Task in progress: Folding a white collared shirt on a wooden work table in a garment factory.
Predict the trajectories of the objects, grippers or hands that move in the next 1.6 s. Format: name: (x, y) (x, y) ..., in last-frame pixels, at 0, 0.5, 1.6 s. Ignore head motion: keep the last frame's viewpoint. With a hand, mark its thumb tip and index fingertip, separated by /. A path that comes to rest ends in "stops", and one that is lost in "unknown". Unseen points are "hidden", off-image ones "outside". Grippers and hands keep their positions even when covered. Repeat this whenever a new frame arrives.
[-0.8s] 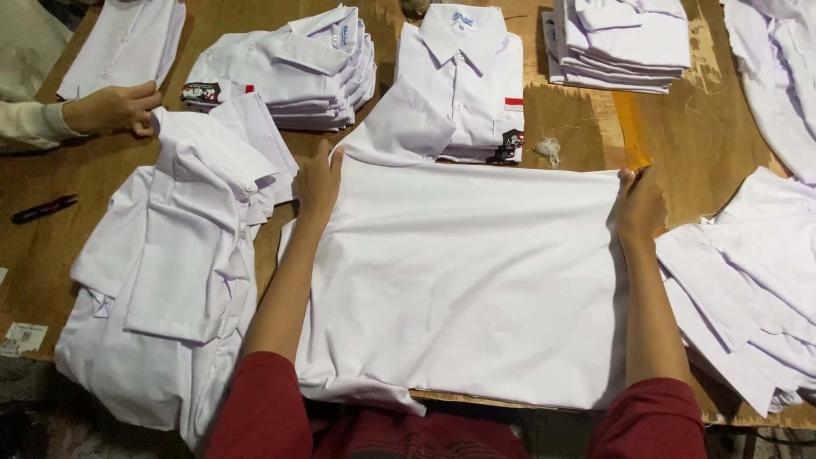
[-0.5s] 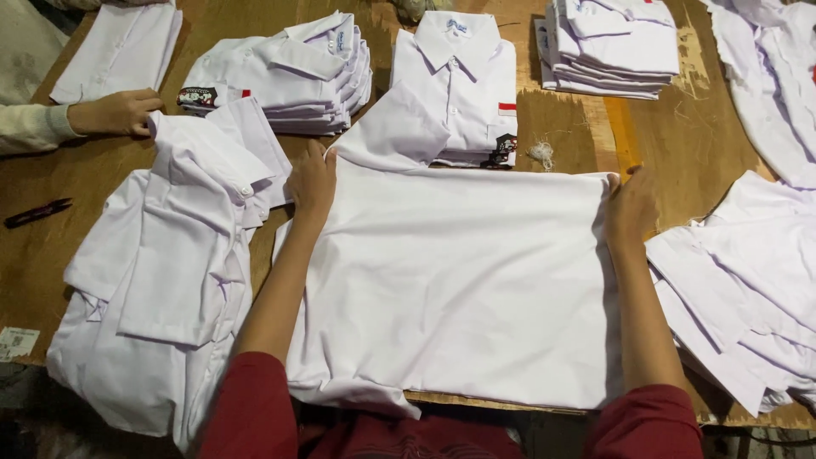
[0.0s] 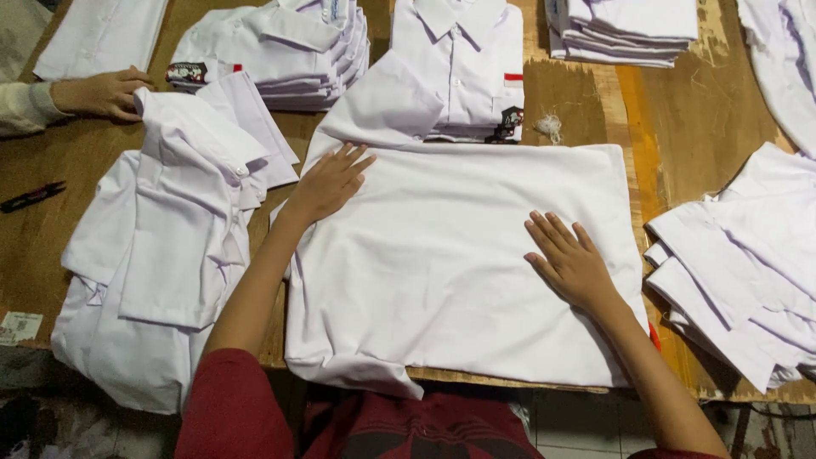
left hand: (361, 177)/(373, 160) (328, 243)/(323, 218) (330, 281)/(331, 255)
right hand: (529, 257)/(527, 223) (625, 253)/(644, 259) (574, 292)/(584, 280)

